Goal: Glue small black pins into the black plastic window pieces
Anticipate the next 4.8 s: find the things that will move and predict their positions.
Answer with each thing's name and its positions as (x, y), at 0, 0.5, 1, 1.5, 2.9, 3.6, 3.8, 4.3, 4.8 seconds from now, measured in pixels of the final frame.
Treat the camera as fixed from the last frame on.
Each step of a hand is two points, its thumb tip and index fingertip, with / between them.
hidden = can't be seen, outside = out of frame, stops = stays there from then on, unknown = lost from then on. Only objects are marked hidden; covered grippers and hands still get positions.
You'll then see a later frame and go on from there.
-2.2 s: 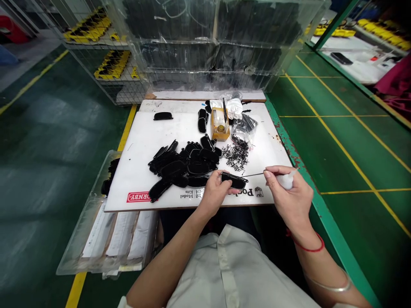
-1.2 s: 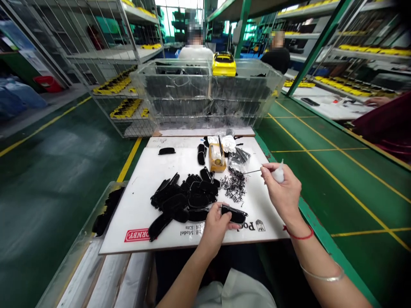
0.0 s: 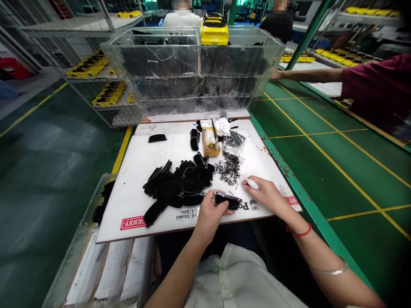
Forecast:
black plastic window piece: (229, 202) (226, 210) (242, 219) (243, 222) (232, 209) (239, 212) (239, 210) (239, 213) (240, 214)
small white glue bottle: (252, 184) (242, 188) (256, 194) (259, 196) (247, 203) (263, 211) (262, 215) (263, 221) (262, 224)
small black pin: hidden hidden (240, 195) (240, 200) (230, 199) (227, 198) (229, 196) (232, 197) (233, 198)
left hand: (230, 201)/(225, 195) (226, 206)/(221, 202) (237, 201)/(239, 203) (240, 204)/(243, 210) (238, 209)/(234, 200) (236, 203)/(233, 197) (235, 199)/(234, 194) (236, 199)/(237, 196) (237, 200)/(239, 197)
right hand: (245, 185)/(243, 186) (238, 189)/(237, 189) (244, 190)/(244, 195) (245, 195)/(245, 198) (235, 202)/(236, 201) (246, 211)/(243, 205) (247, 211)/(244, 205) (249, 216)/(245, 208) (249, 217)/(245, 209)

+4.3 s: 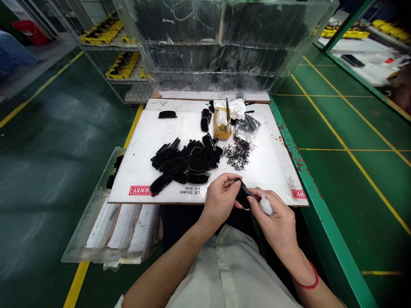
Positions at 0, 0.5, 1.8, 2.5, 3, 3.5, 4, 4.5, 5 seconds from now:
small white glue bottle: (266, 206) (265, 208) (270, 208) (267, 197) (279, 185) (272, 191) (268, 190) stops
right hand: (252, 199)/(249, 192) (251, 201)/(249, 193) (255, 200)/(253, 192) (254, 194)/(252, 187) (271, 186)/(269, 175) (261, 185)/(263, 182) (258, 184)/(259, 181) stops

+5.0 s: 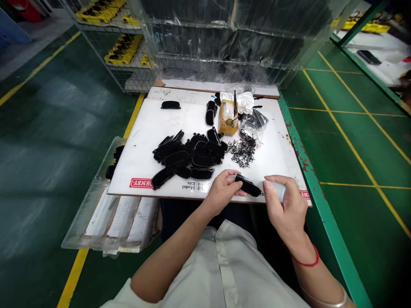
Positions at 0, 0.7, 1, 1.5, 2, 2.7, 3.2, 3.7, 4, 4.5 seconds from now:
small white glue bottle: (277, 190) (278, 190) (278, 190) (279, 190) (290, 194) (294, 197) (291, 195) (279, 157) (274, 139) (270, 115)
thin black applicator stick: (233, 120) (233, 120) (233, 120) (233, 120) (233, 120) (233, 120) (233, 120) (233, 120) (233, 120) (246, 111)
right hand: (265, 184)/(268, 180) (266, 184)/(268, 179) (267, 184)/(268, 179) (268, 184)/(269, 179) (280, 187)/(279, 182) (283, 188)/(282, 183) (279, 188)/(280, 182) unknown

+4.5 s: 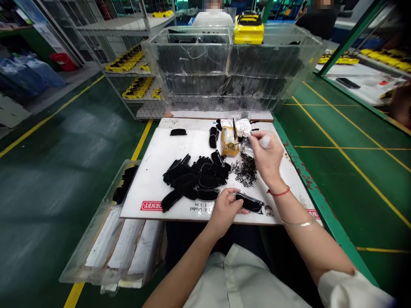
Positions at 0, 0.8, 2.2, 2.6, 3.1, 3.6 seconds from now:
black plastic window piece: (249, 203) (249, 203) (249, 209) (247, 222) (252, 221) (254, 220)
small white glue bottle: (265, 141) (274, 191) (262, 170) (249, 192) (265, 195) (268, 200)
thin black applicator stick: (244, 137) (248, 189) (235, 143) stops
left hand: (245, 199)/(240, 192) (245, 199)/(241, 192) (247, 206)/(243, 199) (246, 216)/(244, 213) (247, 202)/(247, 206) (247, 203)/(248, 210)
right hand: (251, 139)/(251, 138) (258, 185)/(258, 181) (250, 173)/(249, 173) (244, 192)/(247, 196) (251, 194)/(252, 198) (253, 198)/(251, 200)

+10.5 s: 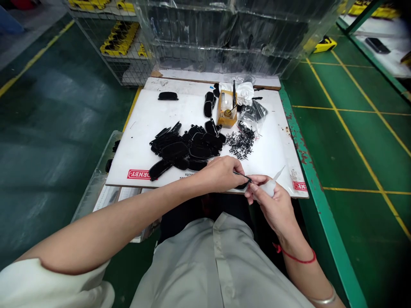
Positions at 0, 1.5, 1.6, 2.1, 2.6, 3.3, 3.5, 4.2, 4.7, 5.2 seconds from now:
small white glue bottle: (268, 187) (298, 195) (295, 196) (284, 192) (282, 193) (283, 193) (282, 193) (283, 193) (285, 193) (289, 153)
left hand: (248, 180)/(243, 179) (240, 176)/(241, 179) stops
right hand: (251, 184)/(248, 178) (282, 188)/(289, 183) (282, 188)/(284, 184) (272, 185)/(274, 180) (270, 186)/(271, 181) (270, 185)/(271, 181) (271, 186)/(271, 181) (271, 185)/(273, 181) (274, 186)/(275, 182) (287, 151)/(288, 153)

